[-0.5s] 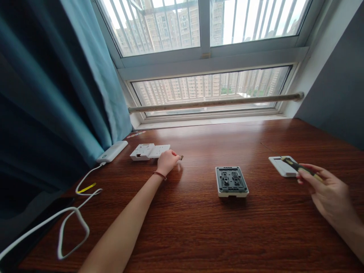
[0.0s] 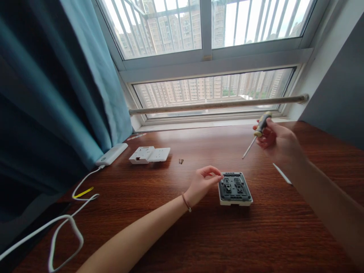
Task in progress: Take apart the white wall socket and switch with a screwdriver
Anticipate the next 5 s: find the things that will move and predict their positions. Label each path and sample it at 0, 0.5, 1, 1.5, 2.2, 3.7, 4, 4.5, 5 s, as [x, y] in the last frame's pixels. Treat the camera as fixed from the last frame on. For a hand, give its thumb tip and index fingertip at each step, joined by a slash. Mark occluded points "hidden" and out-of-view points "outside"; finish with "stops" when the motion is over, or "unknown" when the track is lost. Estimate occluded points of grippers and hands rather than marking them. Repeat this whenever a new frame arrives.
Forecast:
yellow and gray screwdriver: [259, 132] [244, 146] [240, 150] [236, 155] [239, 158] [235, 159] [235, 162] [234, 160] [231, 160]
left hand: [223, 176]/[222, 176] [222, 180]/[224, 180] [224, 182]/[225, 182] [224, 184]/[225, 184] [224, 184]/[223, 184] [229, 205]/[227, 172] stops
right hand: [266, 119]/[261, 122] [241, 146]/[246, 140] [235, 155]/[239, 147] [232, 164]/[231, 140] [239, 153]/[246, 139] [235, 160]/[235, 141] [234, 164]/[235, 145] [234, 162]/[234, 143] [236, 163]/[231, 140]

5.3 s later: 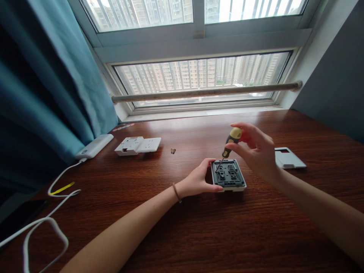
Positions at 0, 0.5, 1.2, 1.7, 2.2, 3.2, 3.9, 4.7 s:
yellow and gray screwdriver: [230, 146] [223, 147] [213, 145] [211, 143] [211, 144] [210, 145] [215, 143] [212, 143]
left hand: [223, 191]/[221, 161] [223, 147]/[222, 131] [219, 142]/[215, 127] [213, 140]/[214, 121] [215, 143]/[211, 121] [218, 144]/[216, 132] [217, 144]/[214, 119] [218, 145]/[214, 120]
right hand: [228, 146]/[231, 124] [224, 148]/[228, 126] [239, 191]/[232, 157] stops

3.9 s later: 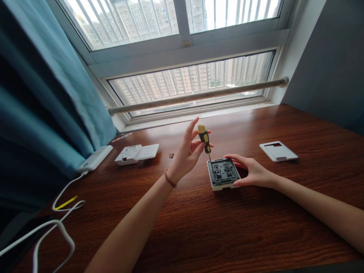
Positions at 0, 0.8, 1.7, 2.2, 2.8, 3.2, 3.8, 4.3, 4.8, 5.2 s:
left hand: [208, 145]/[203, 122] [209, 146]/[203, 122] [208, 145]/[203, 121] [214, 149]/[205, 125] [219, 151]/[215, 141] [213, 145]/[210, 138] [213, 153]/[208, 136] [212, 152]/[214, 141] [218, 157]/[213, 151] [217, 156]/[215, 149]

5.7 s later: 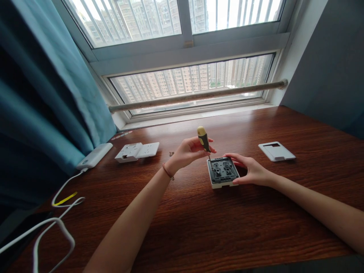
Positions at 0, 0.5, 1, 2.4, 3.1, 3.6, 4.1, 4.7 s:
yellow and gray screwdriver: [205, 145] [206, 144] [208, 145] [225, 152] [211, 143] [201, 136] [239, 168] [251, 149]
left hand: [211, 154]/[214, 143] [217, 151]/[215, 147] [215, 155]/[213, 147] [227, 162]/[226, 154] [215, 150]/[220, 145] [205, 141]/[208, 136] [232, 171]/[236, 164] [181, 141]/[182, 141]
right hand: [234, 184]/[225, 156] [235, 184]/[226, 156] [235, 184]/[226, 155] [234, 184]/[225, 156] [234, 183]/[225, 156] [235, 184]/[225, 155] [237, 177]/[233, 155] [249, 146]/[251, 147]

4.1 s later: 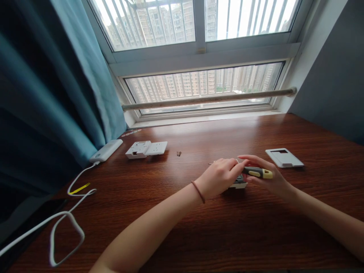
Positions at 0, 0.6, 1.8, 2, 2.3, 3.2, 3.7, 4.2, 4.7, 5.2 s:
yellow and gray screwdriver: [247, 170] [260, 153] [260, 153] [262, 151] [266, 148] [271, 147] [271, 150] [271, 150] [271, 150] [261, 144]
small metal screw: [177, 153] hidden [184, 147] [203, 148] [233, 160] [238, 165] stops
left hand: [240, 172]/[244, 166] [190, 141]/[190, 141] [184, 148]/[182, 150] [203, 147]/[203, 149] [234, 160]/[231, 160] [238, 167]/[238, 167] stops
right hand: [245, 178]/[241, 158] [258, 150]/[259, 151] [258, 149]/[259, 150] [260, 147]/[261, 148] [264, 145]/[266, 145] [264, 145]/[268, 146] [261, 148]/[265, 148] [261, 149]/[265, 149] [260, 150]/[264, 148] [253, 152]/[257, 139]

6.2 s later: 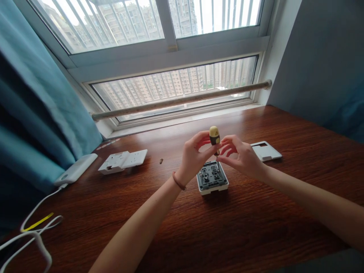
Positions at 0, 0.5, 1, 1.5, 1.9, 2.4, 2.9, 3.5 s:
yellow and gray screwdriver: [216, 144] [209, 146] [207, 146] [208, 149] [214, 150] [208, 145] stops
left hand: [221, 147]/[218, 137] [213, 147]/[215, 139] [217, 154]/[208, 134] [220, 155]/[214, 139] [220, 156]/[217, 140] [216, 153]/[209, 145] stops
right hand: [218, 161]/[221, 145] [228, 191]/[216, 154] [227, 189]/[215, 158] [227, 189]/[214, 159] [227, 189]/[214, 160] [227, 189]/[214, 160] [225, 186]/[214, 160] [229, 191]/[214, 159]

